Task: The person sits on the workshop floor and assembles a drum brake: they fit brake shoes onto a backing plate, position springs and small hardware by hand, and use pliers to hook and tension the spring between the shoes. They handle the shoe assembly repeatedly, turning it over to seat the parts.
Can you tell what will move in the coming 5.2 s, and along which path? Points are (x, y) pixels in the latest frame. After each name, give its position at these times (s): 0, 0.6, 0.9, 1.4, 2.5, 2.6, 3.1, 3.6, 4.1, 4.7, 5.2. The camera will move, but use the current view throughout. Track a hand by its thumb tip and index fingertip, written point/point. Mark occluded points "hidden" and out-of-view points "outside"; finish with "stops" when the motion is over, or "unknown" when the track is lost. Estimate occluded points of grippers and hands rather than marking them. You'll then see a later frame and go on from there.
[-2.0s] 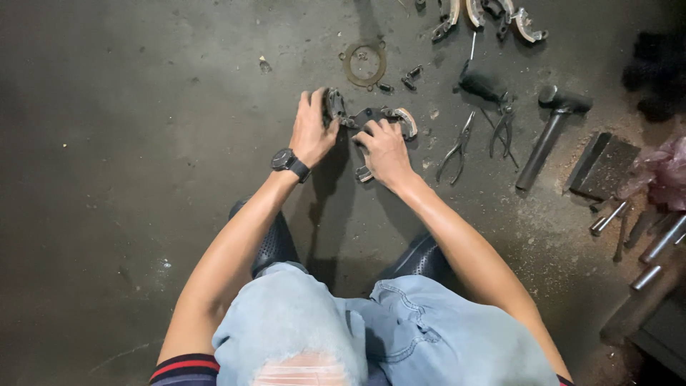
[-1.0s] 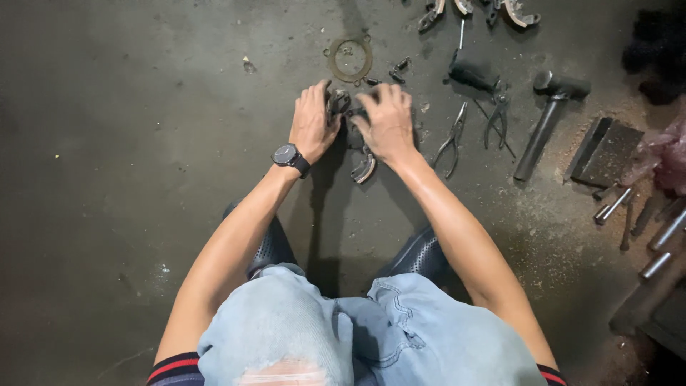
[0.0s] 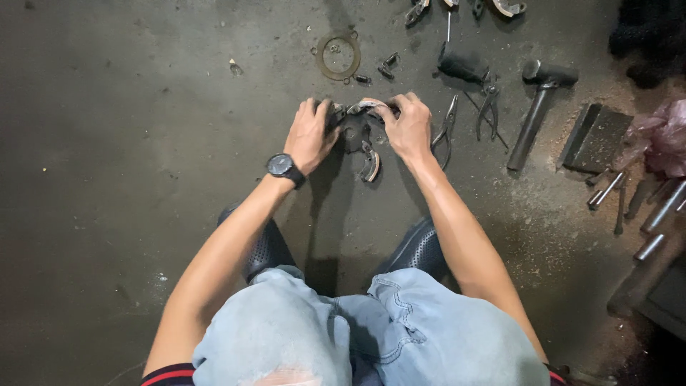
round backing plate with brake shoes: (353, 130) (349, 134) (348, 137) (344, 129) (335, 124) (343, 123) (354, 132) (378, 130) (387, 152) (374, 135) (395, 134)
left hand: (335, 132)/(326, 100) (323, 159)/(328, 103) (318, 149)/(325, 107) (349, 164)/(322, 101) (323, 154)/(315, 100) (301, 146)/(299, 101) (326, 136)/(305, 91) (375, 180)/(367, 79) (365, 199)/(399, 113) (379, 181)/(379, 88) (381, 191)/(362, 73)
right hand: (378, 110)/(390, 105) (369, 124)/(381, 116) (375, 129)/(382, 125) (373, 121)/(383, 103) (336, 148)/(344, 94) (330, 160)/(325, 103) (340, 148)/(368, 89) (377, 169)/(392, 76) (420, 112)/(388, 108) (375, 166)/(383, 82) (451, 118)/(412, 102)

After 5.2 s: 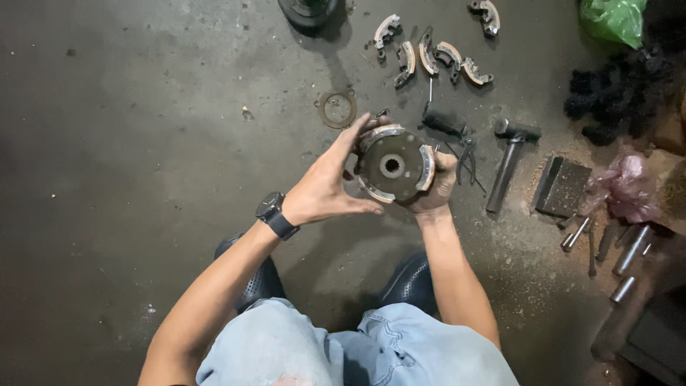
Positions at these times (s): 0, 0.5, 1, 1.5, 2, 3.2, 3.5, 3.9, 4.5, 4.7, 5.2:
round backing plate with brake shoes: (393, 165) (392, 173) (388, 175) (359, 162) (352, 153) (350, 148) (349, 148) (342, 161) (339, 140) stops
small dark coil spring: (381, 116) (381, 116) (381, 116) (381, 116) (381, 116) (374, 144) (365, 143) hidden hidden hidden hidden
small dark coil spring: (360, 118) (360, 118) (360, 118) (360, 118) (360, 118) (360, 118) (360, 118) (360, 118) (355, 146) (351, 151) hidden
left hand: (380, 215)/(368, 113) (385, 211)/(374, 128) (384, 211)/(373, 134) (333, 188)/(329, 122) (341, 178)/(334, 130) (344, 170)/(342, 162) (343, 173)/(340, 166) (349, 196)/(327, 143) (346, 157)/(349, 140) (346, 156)/(345, 147) (345, 162)/(338, 154)
right hand: (441, 155)/(408, 139) (438, 154)/(423, 161) (430, 155)/(399, 146) (343, 176)/(363, 136) (376, 123)/(387, 103) (375, 149)/(375, 142) (358, 160)/(369, 139) (373, 143)/(373, 139) (362, 149)/(365, 138) (359, 153)/(360, 141) (367, 136)/(368, 128)

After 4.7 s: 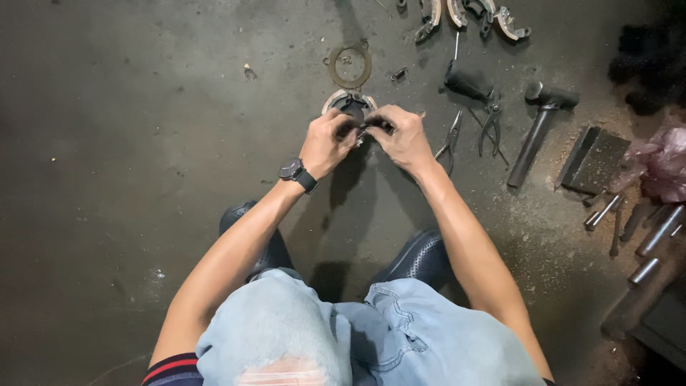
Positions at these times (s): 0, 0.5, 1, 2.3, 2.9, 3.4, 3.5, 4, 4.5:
round backing plate with brake shoes: (350, 116) (348, 115) (342, 131) (358, 108) (361, 110) (362, 118) (362, 119) (377, 133) (373, 131)
small dark coil spring: (399, 74) (399, 74) (399, 74) (376, 122) hidden hidden hidden hidden hidden
thin metal hook rod: (489, 137) (489, 137) (489, 137) (489, 137) (489, 137) (477, 127) (472, 126) (442, 124) (380, 128)
left hand: (356, 133)/(355, 123) (355, 139)/(347, 131) (353, 163)/(324, 112) (363, 139)/(359, 125) (361, 139)/(359, 115) (361, 151)/(348, 88) (358, 150)/(348, 89) (369, 166)/(366, 106) (353, 134)/(350, 103)
right hand: (370, 129)/(371, 116) (380, 111)/(380, 102) (371, 127)/(377, 116) (381, 125)/(384, 104) (381, 116)/(398, 92) (473, 128)/(483, 122) (475, 124)/(488, 119) (456, 126)/(444, 117) (382, 130)/(389, 125)

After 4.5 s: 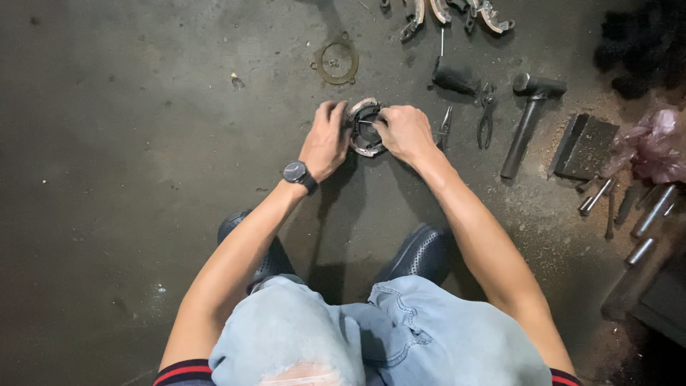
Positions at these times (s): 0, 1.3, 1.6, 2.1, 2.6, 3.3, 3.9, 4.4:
round backing plate with brake shoes: (367, 127) (369, 143) (377, 144) (369, 124) (370, 124) (372, 130) (374, 142) (369, 134)
thin metal hook rod: (374, 123) hidden (395, 124) (395, 121) (372, 123) (372, 137) (387, 132) (401, 127)
left hand: (347, 131)/(343, 100) (350, 135)/(348, 110) (364, 137)/(354, 121) (362, 145)/(342, 112) (356, 130)/(343, 97) (358, 129)/(349, 109) (349, 126)/(350, 112) (354, 163)/(375, 108)
right hand: (376, 125)/(383, 120) (359, 123)/(365, 123) (407, 128)/(414, 128) (399, 127)/(400, 120) (379, 128)/(380, 122) (375, 136)/(377, 134) (362, 119)/(367, 120) (410, 135)/(410, 136)

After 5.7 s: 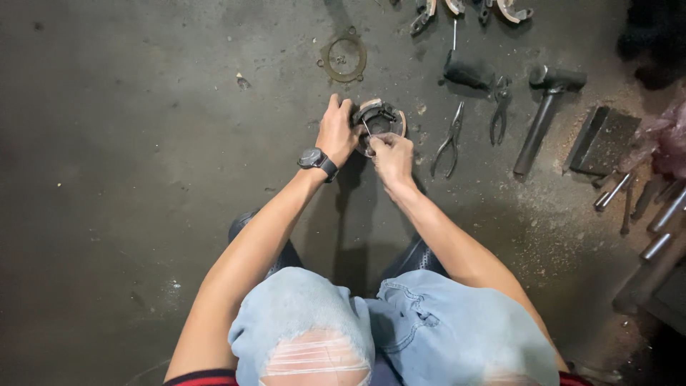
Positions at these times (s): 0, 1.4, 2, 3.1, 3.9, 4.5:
thin metal hook rod: (371, 136) (484, 150) stops
dark blunt-nose pliers: (499, 114) (507, 113) (447, 145) (405, 142) (423, 131) (420, 140)
left hand: (359, 128)/(351, 109) (358, 108)/(349, 97) (389, 156)/(362, 96) (387, 157)/(368, 104) (384, 162)/(356, 102) (383, 159)/(363, 100)
right hand: (373, 141)/(371, 140) (502, 112)/(511, 111) (443, 150)/(450, 135) (398, 143)/(395, 145) (424, 125)/(417, 115) (415, 135)/(412, 127)

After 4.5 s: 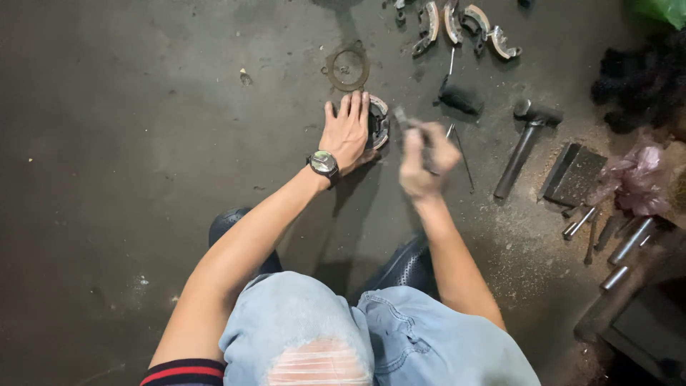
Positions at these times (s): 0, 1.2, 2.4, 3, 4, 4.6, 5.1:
round backing plate with brake shoes: (368, 122) (375, 119) (381, 120) (381, 128) (381, 128) (377, 124) (378, 118)
flat metal ring with three tabs: (346, 68) (346, 68) (370, 55) (409, 108) (373, 132) (375, 125) (378, 118)
dark blunt-nose pliers: (416, 137) (471, 119) (497, 150) stops
left hand: (374, 156)/(362, 94) (375, 153)/(364, 96) (354, 132)/(363, 105) (382, 119)/(367, 88) (348, 119)/(345, 119) (351, 118)/(341, 120) (355, 107)/(349, 105)
right hand: (413, 131)/(410, 124) (460, 107)/(461, 121) (387, 45)/(399, 34) (439, 109)/(441, 101) (394, 140)/(393, 139) (398, 127)/(403, 134) (401, 121)/(405, 121)

